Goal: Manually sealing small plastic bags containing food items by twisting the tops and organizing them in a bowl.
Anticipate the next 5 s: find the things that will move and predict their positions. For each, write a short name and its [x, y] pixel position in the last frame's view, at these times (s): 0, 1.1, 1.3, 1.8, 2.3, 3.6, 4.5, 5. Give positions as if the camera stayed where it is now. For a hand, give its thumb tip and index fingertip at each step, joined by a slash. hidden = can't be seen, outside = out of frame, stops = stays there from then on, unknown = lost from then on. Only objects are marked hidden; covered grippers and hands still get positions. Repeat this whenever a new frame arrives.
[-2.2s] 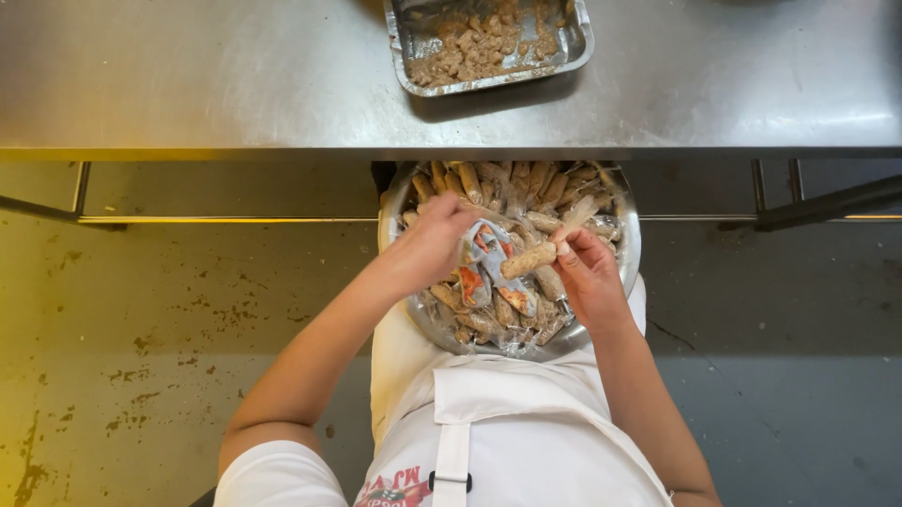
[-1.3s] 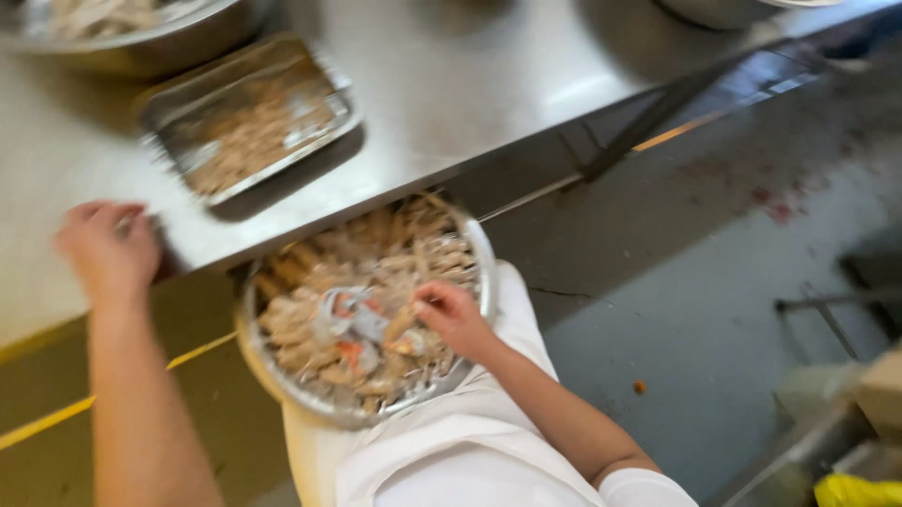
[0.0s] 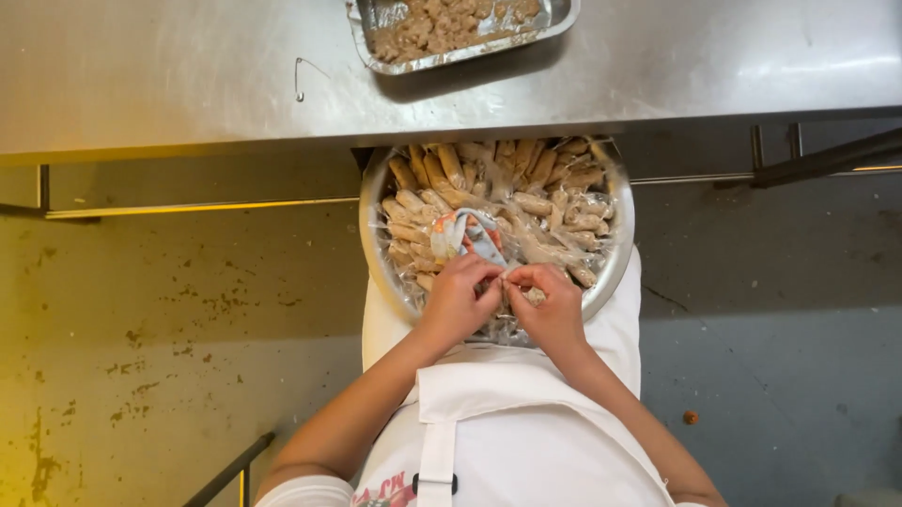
white and orange patterned cloth: [468, 237] [498, 269] [496, 238] [480, 225] stops
small plastic bag of brown food: hidden hidden hidden hidden [555, 274] [621, 233] [476, 281] [524, 247]
left hand: [500, 283]/[503, 275] [483, 256]/[487, 271] [469, 225]/[475, 192] [504, 118]/[533, 54] [557, 196]/[564, 211] [425, 58]/outside [409, 140]/[417, 128] [325, 140]/[324, 124]
right hand: [505, 286]/[509, 281] [498, 292]/[491, 291] [527, 268]/[516, 269] [569, 244]/[572, 259] [565, 237]/[551, 245] [626, 245]/[604, 253] [494, 263]/[494, 259] [556, 231]/[552, 230]

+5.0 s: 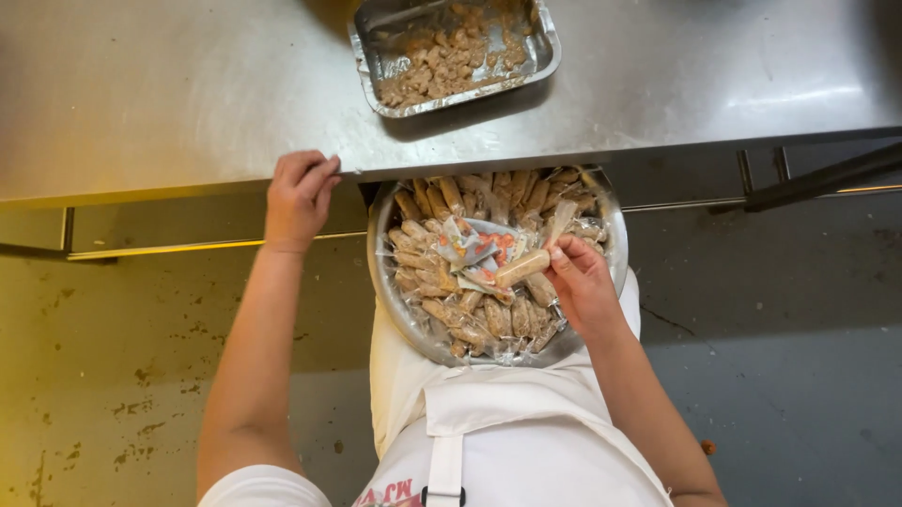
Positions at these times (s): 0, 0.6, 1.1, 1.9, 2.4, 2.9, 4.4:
white and orange patterned cloth: [476, 253] [476, 253] [476, 253] [476, 253] [489, 257] [496, 273] [497, 285]
small plastic bag of brown food: [523, 266] [509, 276] [526, 276] [521, 316] [521, 309] [500, 316] hidden
left hand: [338, 175]/[337, 162] [433, 191]/[441, 179] [524, 283]/[530, 264] [512, 301]/[513, 296] [462, 247]/[461, 225] [483, 271]/[484, 277] [553, 264]/[564, 264]
right hand: [552, 250]/[549, 250] [532, 266]/[533, 264] [526, 268]/[526, 262] [515, 299]/[515, 297] [518, 282]/[510, 278] [495, 296]/[489, 295] [528, 295]/[522, 270]

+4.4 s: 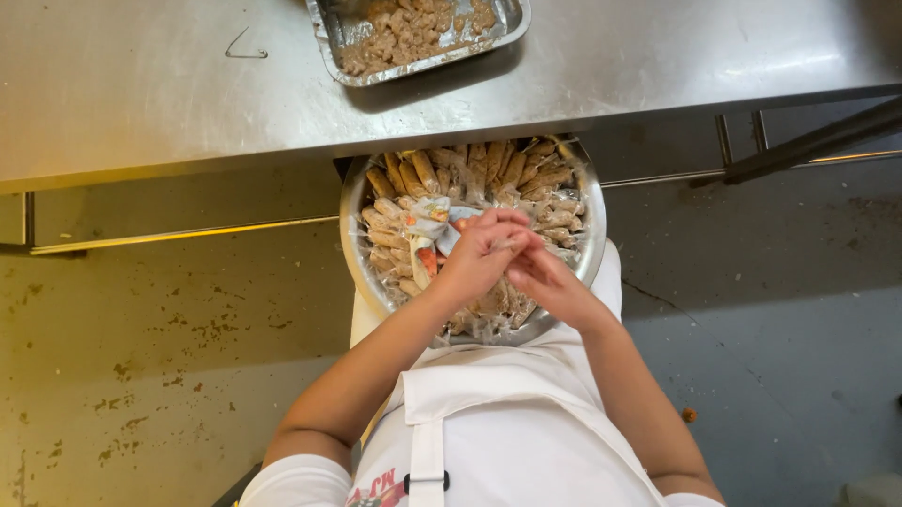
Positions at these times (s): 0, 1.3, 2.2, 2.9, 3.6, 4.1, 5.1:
white and orange patterned cloth: [434, 234] [434, 234] [434, 234] [434, 234] [434, 234] [434, 234] [475, 262]
small plastic bag of brown food: [507, 249] [494, 286] [528, 249] [488, 227] [484, 291] [479, 290] [498, 292]
left hand: [528, 238]/[540, 239] [467, 192]/[477, 219] [485, 215]/[482, 208] [483, 231]/[498, 250] [474, 259]/[474, 256] [473, 265]/[472, 259] [476, 257]/[474, 240]
right hand: [504, 272]/[497, 246] [503, 260]/[494, 268] [535, 254]/[531, 259] [482, 209]/[478, 207] [483, 260]/[483, 253] [477, 266]/[480, 252] [494, 267]/[486, 270]

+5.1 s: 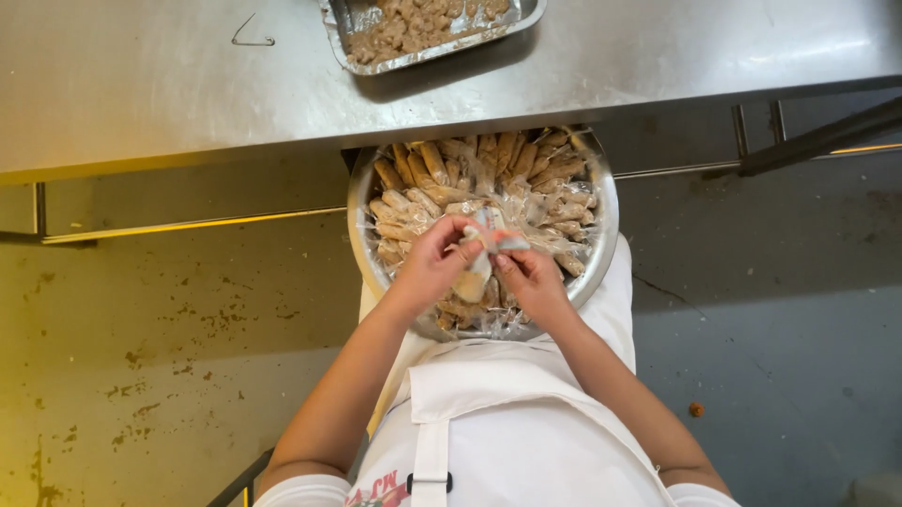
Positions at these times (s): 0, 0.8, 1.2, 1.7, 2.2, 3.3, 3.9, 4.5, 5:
white and orange patterned cloth: [482, 256] [455, 201] stops
small plastic bag of brown food: [505, 286] [486, 228] hidden hidden hidden hidden hidden hidden hidden
small plastic bag of brown food: hidden hidden hidden [528, 246] [520, 259] [534, 210] [503, 235] [505, 275] [501, 264]
left hand: [483, 250]/[481, 233] [499, 258]/[493, 213] [448, 162]/[446, 137] [537, 203]/[543, 205] [455, 176]/[455, 146] [457, 195]/[452, 147] [508, 213]/[513, 207] [495, 257]/[494, 251] [503, 246]/[505, 242]
right hand: [501, 260]/[492, 264] [514, 194]/[501, 189] [532, 201]/[532, 194] [517, 224]/[515, 207] [520, 239]/[510, 253] [546, 217]/[549, 228] [496, 233]/[501, 222] [503, 252]/[505, 240] [503, 254]/[496, 249]

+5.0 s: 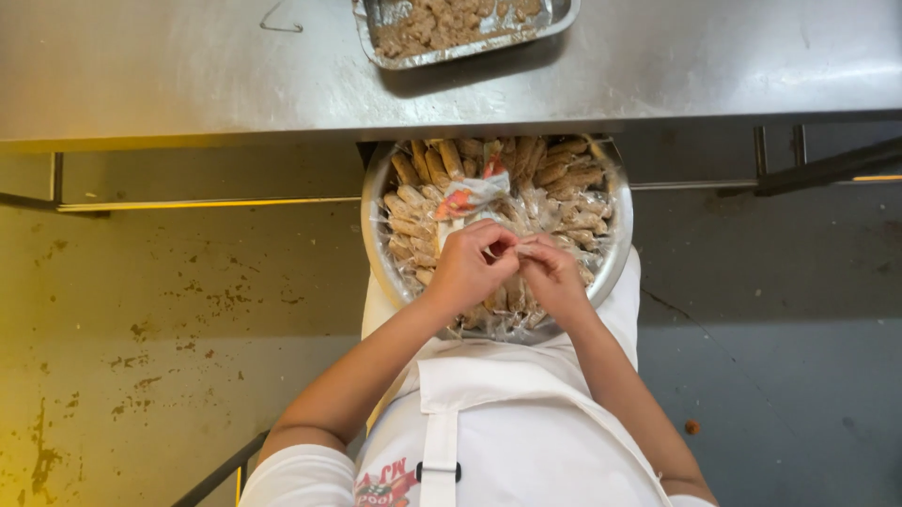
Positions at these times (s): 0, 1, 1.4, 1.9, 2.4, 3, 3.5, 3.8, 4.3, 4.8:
small plastic bag of brown food: [513, 268] [517, 249] hidden hidden hidden hidden hidden hidden hidden hidden
small plastic bag of brown food: hidden hidden hidden hidden [542, 251] [520, 291] [520, 289] [527, 283] [573, 239] [511, 224]
left hand: [517, 250]/[518, 246] [481, 216]/[458, 148] [442, 5]/outside [548, 283]/[557, 280] [539, 223]/[543, 220] [511, 194]/[518, 199] [509, 193]/[515, 204] [522, 261]/[542, 239] [470, 123]/[468, 120] [492, 241]/[487, 175]
right hand: [515, 258]/[508, 252] [531, 232]/[516, 226] [545, 203]/[535, 184] [544, 190]/[551, 166] [536, 276]/[541, 234] [533, 260]/[526, 273] [525, 267]/[514, 274] [524, 256]/[512, 256] [585, 250]/[572, 267] [524, 233]/[525, 235]

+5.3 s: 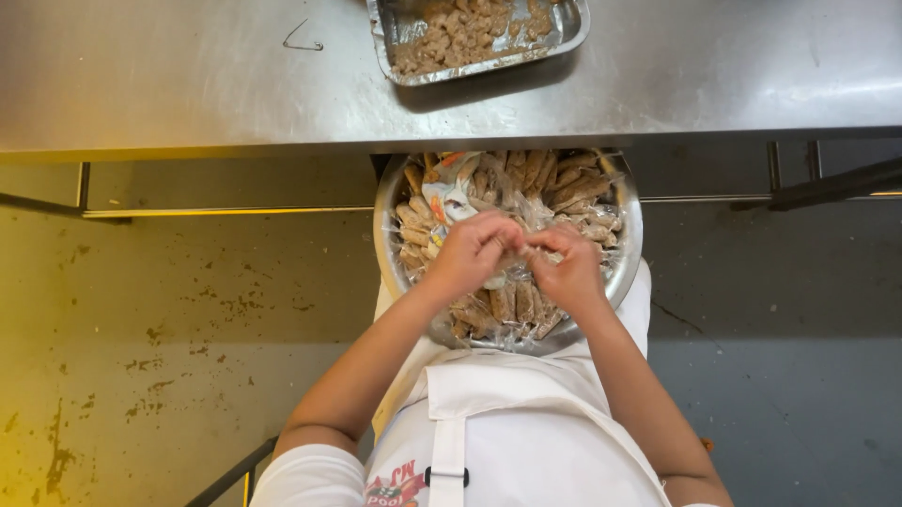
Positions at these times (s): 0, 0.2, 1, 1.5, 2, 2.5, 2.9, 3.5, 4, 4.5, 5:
white and orange patterned cloth: [451, 190] [451, 190] [451, 190] [474, 219] [519, 249] [489, 230] [503, 245] stops
small plastic bag of brown food: [528, 253] [516, 253] [512, 291] [522, 291] [507, 295] [528, 250] hidden hidden hidden hidden hidden
small plastic bag of brown food: hidden hidden hidden hidden hidden hidden hidden [533, 293] [540, 254] [579, 246] [510, 218]
left hand: [518, 234]/[523, 252] [513, 245]/[515, 221] [507, 281]/[508, 273] [483, 248]/[484, 239] [506, 270]/[513, 273] [539, 294]/[545, 237] [539, 198]/[541, 169] [526, 201]/[531, 215] [523, 265]/[527, 247] [472, 133]/[480, 129] [501, 232]/[488, 181]
right hand: [522, 254]/[520, 244] [522, 250]/[523, 240] [512, 280]/[515, 273] [525, 265]/[512, 266] [501, 290]/[491, 285] [558, 249]/[544, 233] [575, 262]/[575, 259] [544, 262]/[535, 275] [523, 262]/[510, 265] [590, 264]/[583, 279] [524, 225]/[528, 232]

